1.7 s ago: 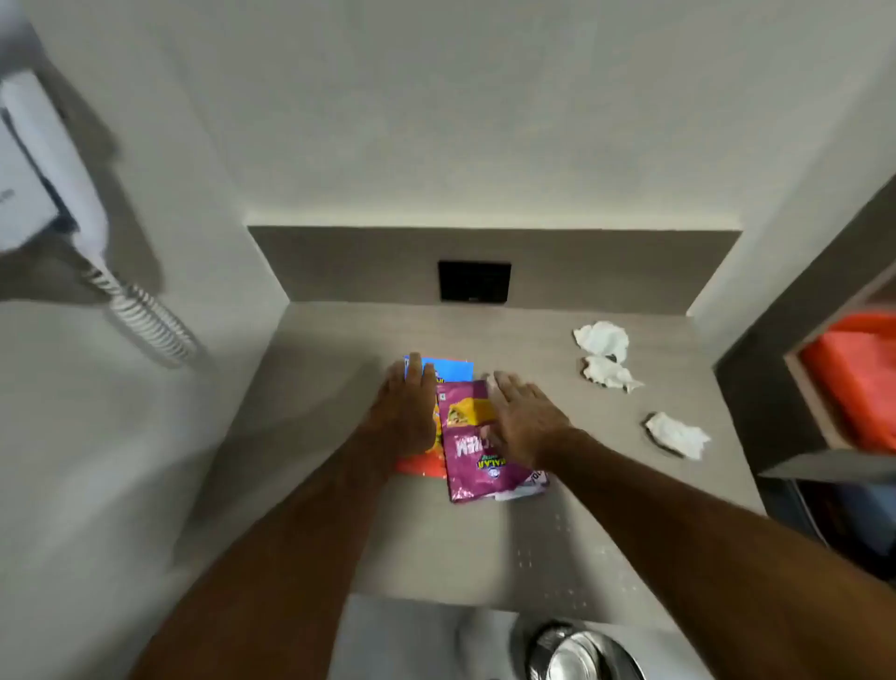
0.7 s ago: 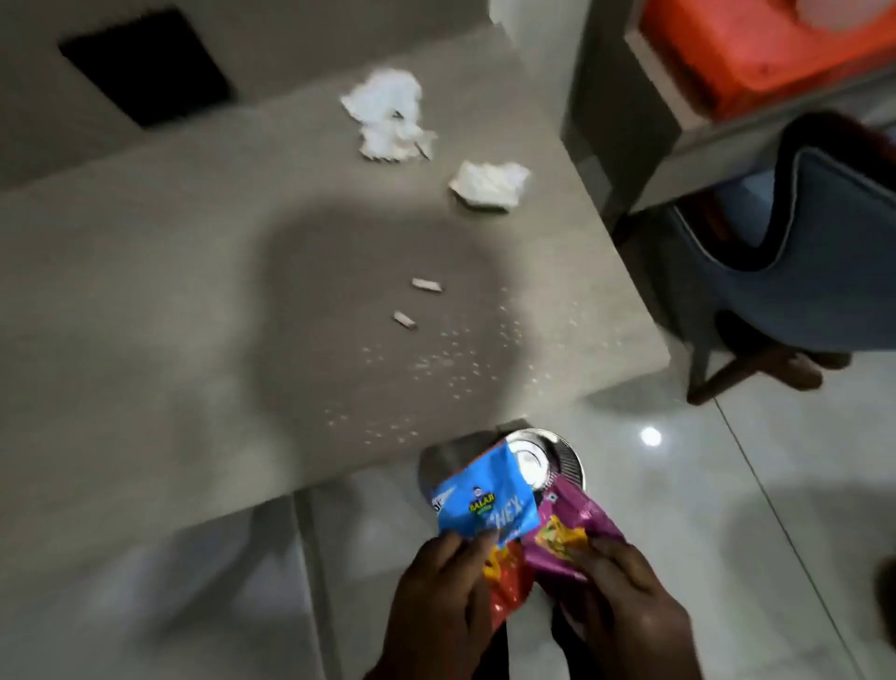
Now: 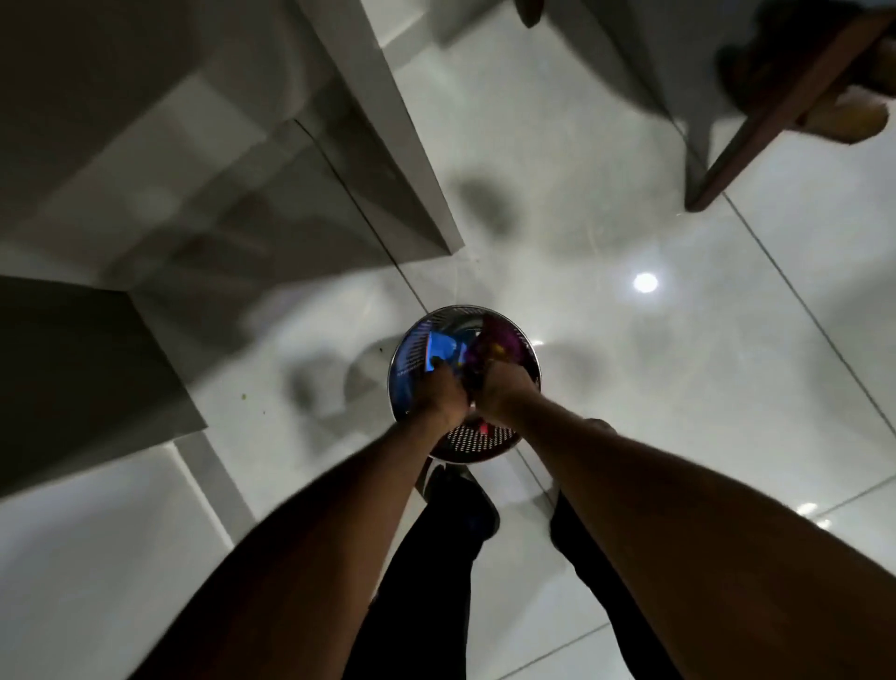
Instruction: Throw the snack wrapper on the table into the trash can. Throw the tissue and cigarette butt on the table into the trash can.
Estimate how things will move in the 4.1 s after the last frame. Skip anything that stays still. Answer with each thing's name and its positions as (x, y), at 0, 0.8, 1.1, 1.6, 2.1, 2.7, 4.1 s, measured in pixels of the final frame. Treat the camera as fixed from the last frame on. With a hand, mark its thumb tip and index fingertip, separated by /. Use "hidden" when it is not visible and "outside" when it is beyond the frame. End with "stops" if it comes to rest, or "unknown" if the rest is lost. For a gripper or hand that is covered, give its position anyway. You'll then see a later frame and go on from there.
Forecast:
blue and orange snack wrapper: (442, 353) (434, 374) stops

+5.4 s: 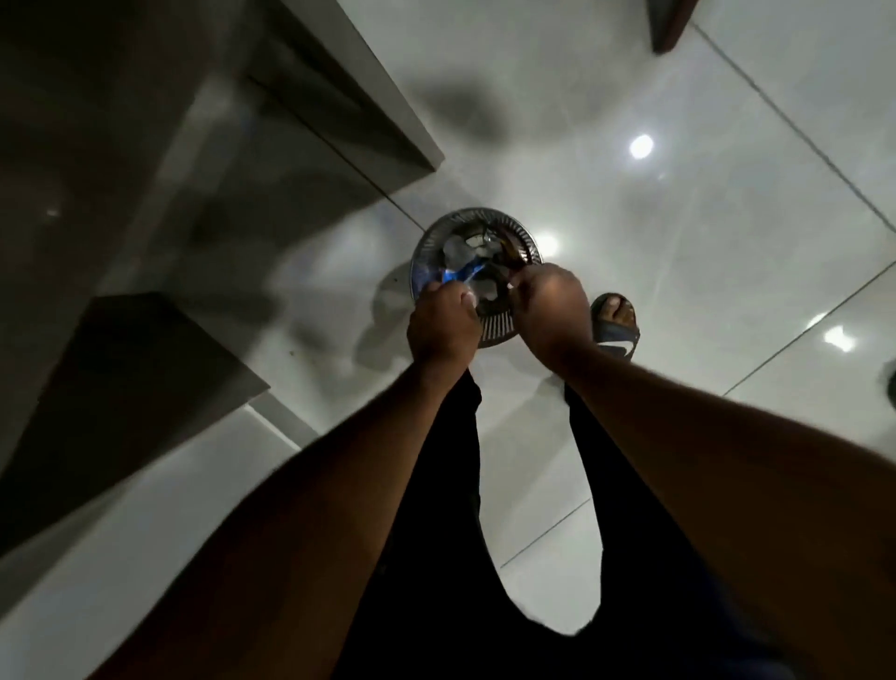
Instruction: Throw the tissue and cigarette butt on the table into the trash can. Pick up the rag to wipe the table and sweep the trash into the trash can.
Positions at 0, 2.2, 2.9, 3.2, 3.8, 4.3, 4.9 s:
coral pink rag: hidden hidden (651, 183) (563, 278) (636, 281) hidden (162, 375)
perforated steel trash can: (476, 275) (476, 275) (476, 275) (476, 275) (471, 281) (265, 375) (219, 475)

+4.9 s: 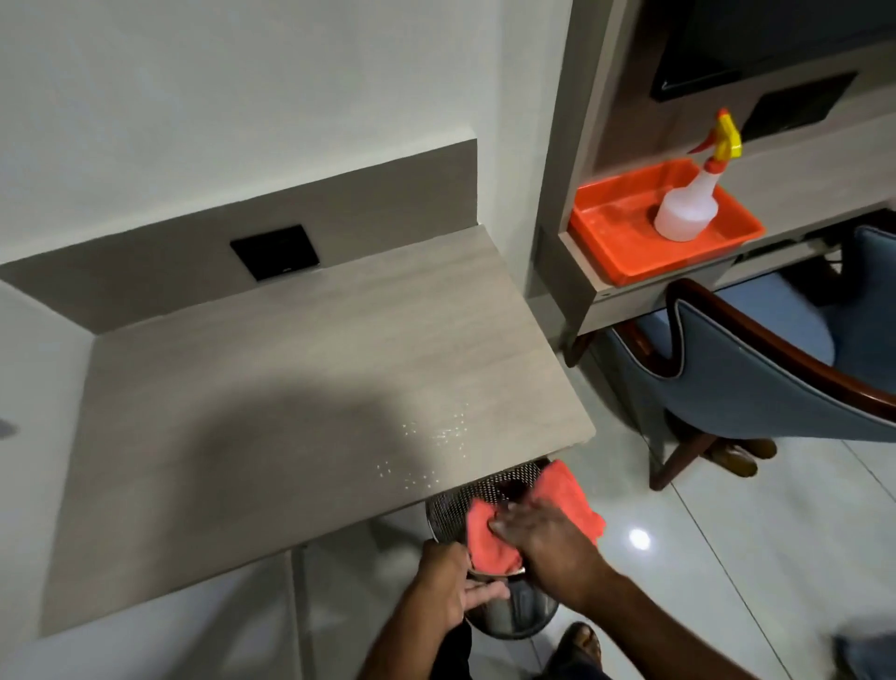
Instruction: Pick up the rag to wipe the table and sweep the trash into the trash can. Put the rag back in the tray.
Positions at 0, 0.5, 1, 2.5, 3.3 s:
coral pink rag: (539, 516) (505, 402) (484, 508) (642, 536) (661, 232)
perforated steel trash can: (493, 547) (451, 552) (432, 571) (598, 590) hidden
left hand: (474, 555)/(492, 552) (423, 553)/(429, 549) (403, 586)/(420, 563) (637, 521)/(638, 529) (659, 176)/(660, 152)
right hand: (515, 570)/(493, 535) (481, 412)/(483, 371) (477, 559)/(446, 554) (615, 577)/(638, 540) (674, 269)/(679, 267)

